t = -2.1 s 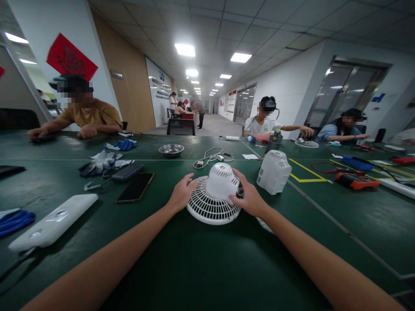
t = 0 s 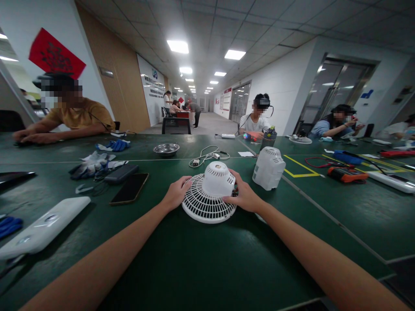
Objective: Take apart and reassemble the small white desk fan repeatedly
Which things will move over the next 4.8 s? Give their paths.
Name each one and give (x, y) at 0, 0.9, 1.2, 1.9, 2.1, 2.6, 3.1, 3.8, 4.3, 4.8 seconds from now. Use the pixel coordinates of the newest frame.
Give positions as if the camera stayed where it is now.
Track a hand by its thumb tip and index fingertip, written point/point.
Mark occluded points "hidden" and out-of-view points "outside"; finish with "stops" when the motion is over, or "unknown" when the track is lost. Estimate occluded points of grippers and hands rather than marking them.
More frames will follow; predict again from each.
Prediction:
round white fan grille with motor: (208, 200) (208, 200) (207, 200) (208, 200) (208, 200) (208, 200) (208, 200) (208, 199) (209, 182) (209, 183)
small white dome motor cover: (218, 179) (219, 179) (218, 179) (219, 179) (219, 178) (218, 178) (218, 178) (218, 178) (226, 165) (234, 169)
left hand: (191, 180)/(193, 177) (189, 179)/(192, 177) (180, 179)/(181, 177) (179, 178)/(180, 175) (184, 181)/(182, 177) (185, 182)/(184, 179) (181, 178)/(177, 180) (178, 181)/(175, 186) (183, 177)/(181, 178) (191, 176)/(193, 180)
right hand: (224, 199)/(228, 169) (224, 199)/(227, 170) (224, 198)/(227, 170) (224, 198)/(227, 170) (224, 198)/(227, 170) (224, 198)/(227, 170) (224, 198)/(227, 170) (224, 196)/(228, 170) (231, 179)/(230, 172) (231, 180)/(217, 185)

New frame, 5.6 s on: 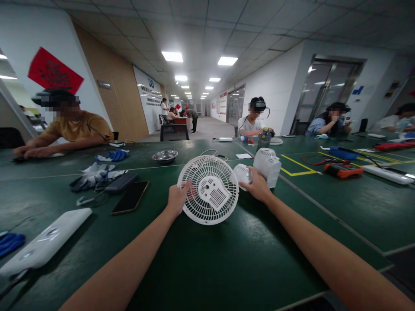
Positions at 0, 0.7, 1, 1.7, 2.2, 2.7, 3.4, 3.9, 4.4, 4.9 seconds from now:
small white dome motor cover: (243, 175) (243, 179) (243, 179) hidden hidden (270, 154) (242, 177) (230, 173) (233, 179) (228, 183)
large white plastic fan housing: (267, 167) (265, 167) (264, 166) (246, 165) (264, 164) (262, 170) stops
right hand: (241, 182)/(247, 166) (262, 171)/(278, 160) (258, 174)/(272, 167) (242, 173)/(255, 165) (260, 169)/(274, 162) (266, 163)/(279, 155) (248, 190)/(253, 183) (232, 183)/(239, 175) (234, 187)/(241, 177) (235, 178)/(241, 173)

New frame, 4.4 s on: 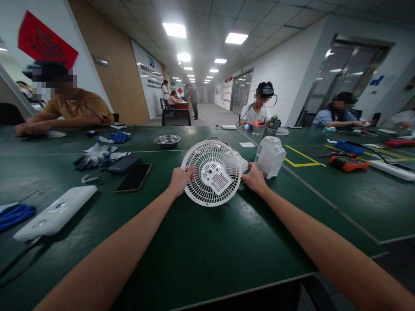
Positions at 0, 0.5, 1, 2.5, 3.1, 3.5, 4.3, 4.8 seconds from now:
round white fan grille with motor: (211, 173) (211, 172) (213, 170) (209, 189) stops
right hand: (237, 174)/(245, 165) (240, 165)/(245, 161) (231, 169)/(220, 171) (227, 169)/(226, 176) (228, 175)/(227, 172) (228, 174)/(225, 171) (228, 175)/(225, 171) (228, 169)/(228, 173)

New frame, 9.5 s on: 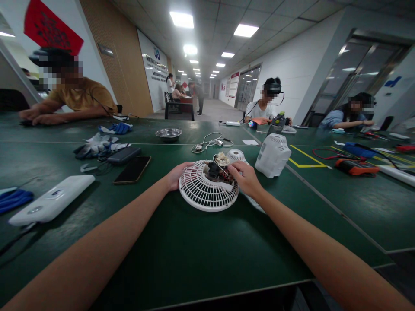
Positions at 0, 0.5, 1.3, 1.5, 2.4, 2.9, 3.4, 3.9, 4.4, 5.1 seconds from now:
small white dome motor cover: (236, 156) (236, 156) (236, 156) (236, 156) (236, 156) (236, 156) (236, 156) (239, 158) (215, 162) (218, 166)
right hand: (229, 166)/(228, 173) (228, 167)/(227, 171) (230, 172)/(230, 169) (229, 170)/(230, 169) (231, 166)/(229, 171) (229, 167)/(227, 171) (241, 164)/(247, 151) (246, 157)/(248, 157) (224, 174)/(231, 153) (226, 182)/(232, 152)

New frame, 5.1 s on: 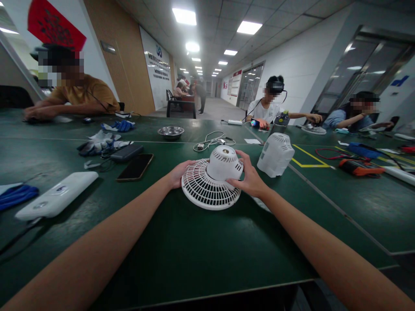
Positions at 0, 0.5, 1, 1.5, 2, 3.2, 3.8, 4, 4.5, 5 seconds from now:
left hand: (197, 164)/(203, 164) (198, 162)/(200, 154) (211, 177)/(213, 165) (211, 178)/(213, 165) (213, 179)/(212, 163) (206, 167)/(211, 154) (214, 183)/(213, 148) (214, 183)/(213, 149) (214, 184)/(212, 151) (189, 160)/(183, 167)
right hand: (229, 180)/(235, 151) (227, 181)/(233, 151) (228, 178)/(232, 148) (227, 178)/(229, 148) (228, 179)/(230, 150) (224, 180)/(228, 151) (228, 184)/(227, 152) (228, 185)/(226, 153) (227, 186)/(227, 153) (249, 168)/(255, 166)

